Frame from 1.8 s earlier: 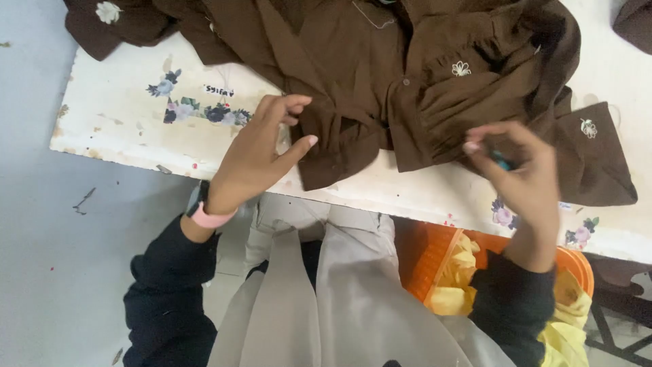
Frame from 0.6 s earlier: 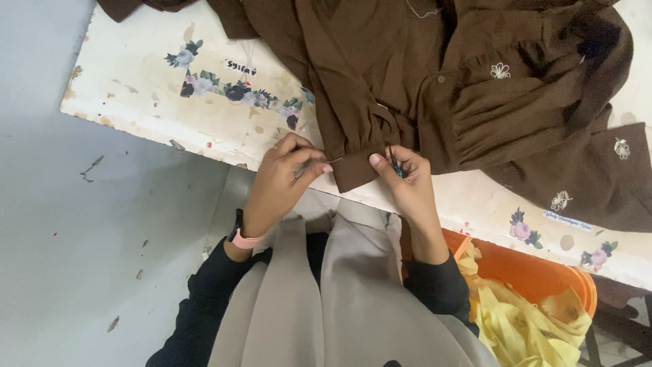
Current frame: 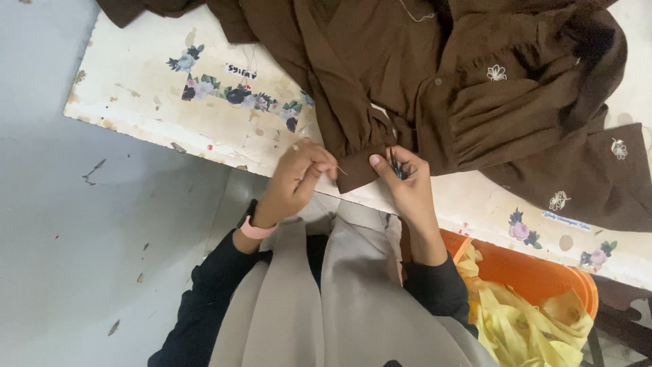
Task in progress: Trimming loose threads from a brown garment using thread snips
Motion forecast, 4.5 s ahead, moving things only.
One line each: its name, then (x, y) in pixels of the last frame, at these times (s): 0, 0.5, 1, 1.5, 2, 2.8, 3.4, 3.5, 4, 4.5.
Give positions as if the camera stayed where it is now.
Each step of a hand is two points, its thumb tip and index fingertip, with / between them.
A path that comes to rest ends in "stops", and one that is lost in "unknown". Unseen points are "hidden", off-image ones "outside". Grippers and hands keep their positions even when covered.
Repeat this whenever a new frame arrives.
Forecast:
black and teal thread snips: (395, 167) (385, 177) (399, 188) (379, 178) (375, 176) (395, 186) (385, 186) (388, 186) (386, 207) (392, 209)
left hand: (324, 160)/(332, 175) (344, 201)/(338, 175) (352, 184)/(351, 190) (351, 179)/(353, 189) (354, 185)/(352, 192) (350, 194)/(354, 195) (354, 197)/(359, 198) (353, 197)/(358, 198) (348, 200)/(356, 200) (357, 193)/(355, 195)
right hand: (372, 156)/(381, 173) (352, 171)/(355, 164) (381, 185)/(395, 173) (375, 180)/(377, 168) (371, 178)/(373, 172) (375, 190)/(387, 177) (368, 186)/(379, 180) (373, 184)/(383, 180) (351, 205)/(361, 203) (358, 202)/(366, 198)

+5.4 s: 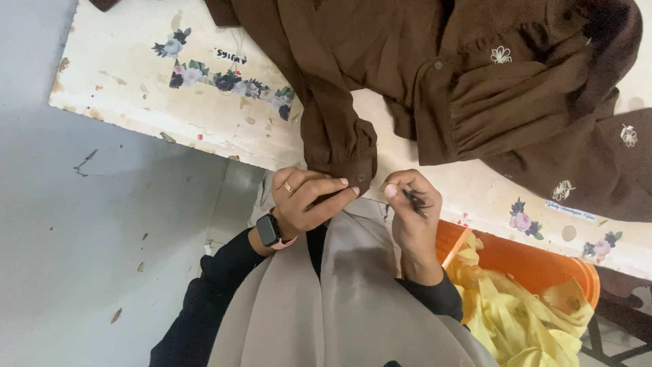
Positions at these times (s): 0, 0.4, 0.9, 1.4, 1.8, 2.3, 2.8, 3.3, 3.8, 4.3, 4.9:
black and teal thread snips: (413, 200) (398, 189) (394, 196) (397, 197) (372, 211) (393, 187) (435, 176) (497, 172) (377, 175) (367, 176) (387, 190)
left hand: (355, 188)/(355, 193) (356, 191)/(356, 193) (358, 185)/(361, 196) (360, 230)/(356, 232) (322, 180)/(331, 165) (318, 171)/(323, 145) (347, 180)/(344, 145) (323, 173)/(323, 186) (329, 177)/(332, 168) (333, 180)/(333, 162) (325, 170)/(333, 155)
right hand: (387, 185)/(386, 184) (388, 197)/(395, 171) (379, 194)/(386, 186) (361, 187)/(368, 187) (335, 201)/(349, 202) (358, 171)/(370, 157) (416, 154)/(417, 162) (503, 140)/(497, 146) (365, 175)/(376, 165) (364, 174)/(372, 166) (362, 168)/(365, 170)

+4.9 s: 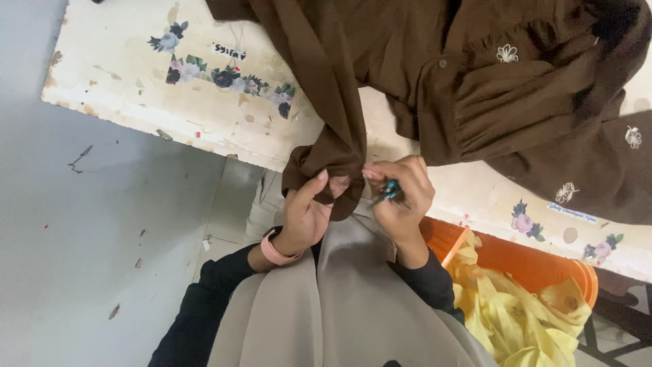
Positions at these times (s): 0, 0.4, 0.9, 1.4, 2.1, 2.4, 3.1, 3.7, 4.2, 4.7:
black and teal thread snips: (389, 190) (392, 175) (382, 175) (368, 213) (397, 197) (427, 174) (422, 166) (407, 178) (397, 182) (401, 187)
left hand: (325, 168)/(334, 153) (317, 169)/(323, 149) (321, 172)/(327, 151) (323, 188)/(334, 176) (332, 171)/(349, 155) (371, 257)/(378, 247) (349, 148)/(365, 157) (331, 156)/(344, 154) (348, 155)/(372, 145) (353, 162)/(376, 146)
right hand: (363, 167)/(367, 168) (375, 174)/(389, 164) (365, 173)/(378, 165) (369, 185)/(366, 180) (365, 185)/(377, 179) (393, 154)/(399, 169) (409, 164)/(435, 148) (391, 176)/(411, 169) (381, 178)/(398, 172) (385, 181)/(402, 176)

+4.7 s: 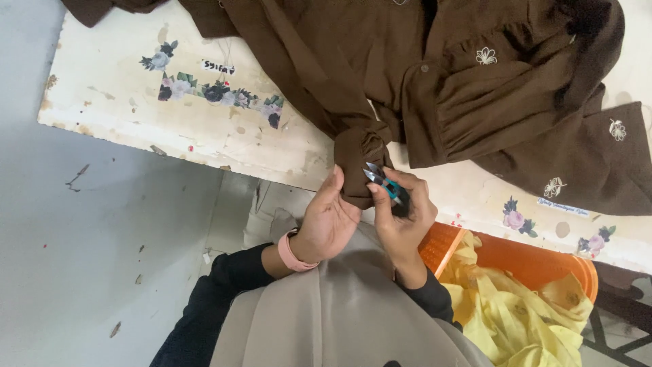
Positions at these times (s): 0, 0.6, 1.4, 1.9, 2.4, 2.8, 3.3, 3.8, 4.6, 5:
black and teal thread snips: (387, 186) (410, 198) (401, 189) (430, 195) (426, 177) (409, 182) (418, 201) (392, 184) (386, 181) (380, 183)
left hand: (339, 164)/(361, 147) (350, 184)/(357, 152) (346, 185)/(353, 152) (325, 178)/(332, 147) (329, 184)/(304, 139) (363, 203)/(375, 183) (339, 169)/(343, 155) (341, 179)/(340, 159) (342, 184)/(334, 155) (341, 184)/(332, 155)
right hand: (372, 181)/(387, 175) (382, 181)/(397, 165) (388, 187)/(404, 178) (399, 176)/(443, 155) (389, 166)/(396, 161) (366, 171)/(377, 162) (392, 179)/(385, 182) (370, 186)/(382, 169) (369, 186)/(377, 171) (364, 184)/(370, 173)

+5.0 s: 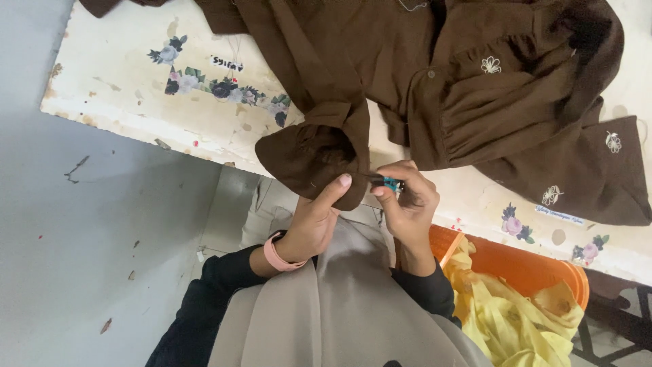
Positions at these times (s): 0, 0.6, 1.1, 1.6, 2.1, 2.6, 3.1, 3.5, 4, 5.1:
black and teal thread snips: (387, 183) (389, 181) (379, 176) (390, 178) (373, 177) (375, 178) (414, 169) (414, 179) (389, 212) (434, 179)
left hand: (346, 184)/(339, 155) (344, 182)/(343, 162) (348, 187)/(348, 179) (343, 182)/(336, 168) (337, 176)/(340, 166) (342, 180)/(342, 168) (319, 169)/(326, 163) (287, 142)/(307, 133) (285, 149)/(319, 164) (356, 183)/(351, 109)
right hand: (371, 184)/(377, 173) (372, 181)/(381, 173) (351, 172)/(365, 180) (358, 163)/(360, 171) (352, 183)/(369, 164) (357, 177)/(366, 168) (399, 169)/(415, 154) (393, 177)/(419, 157) (333, 229)/(383, 171) (420, 171)/(447, 158)

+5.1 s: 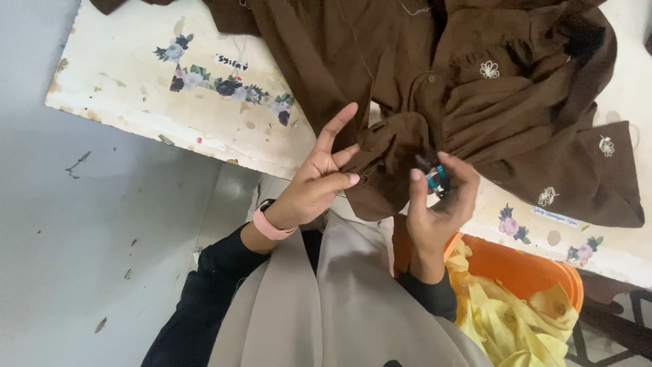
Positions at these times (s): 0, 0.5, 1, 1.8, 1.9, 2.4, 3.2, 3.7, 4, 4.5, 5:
black and teal thread snips: (433, 176) (400, 178) (409, 182) (406, 193) (402, 205) (407, 181) (404, 181) (399, 180) (397, 180) (391, 177) (397, 180)
left hand: (358, 179)/(354, 108) (362, 188)/(358, 122) (360, 178)/(350, 112) (363, 183)/(359, 131) (364, 180)/(358, 127) (358, 180)/(340, 118) (362, 182)/(350, 120) (358, 183)/(342, 123) stops
right hand: (419, 169)/(445, 156) (383, 174)/(397, 164) (393, 177)/(404, 166) (379, 177)/(384, 180) (375, 198)/(378, 197) (389, 178)/(402, 170) (380, 179)/(394, 168) (382, 174)/(396, 168) (383, 176)/(395, 170) stops

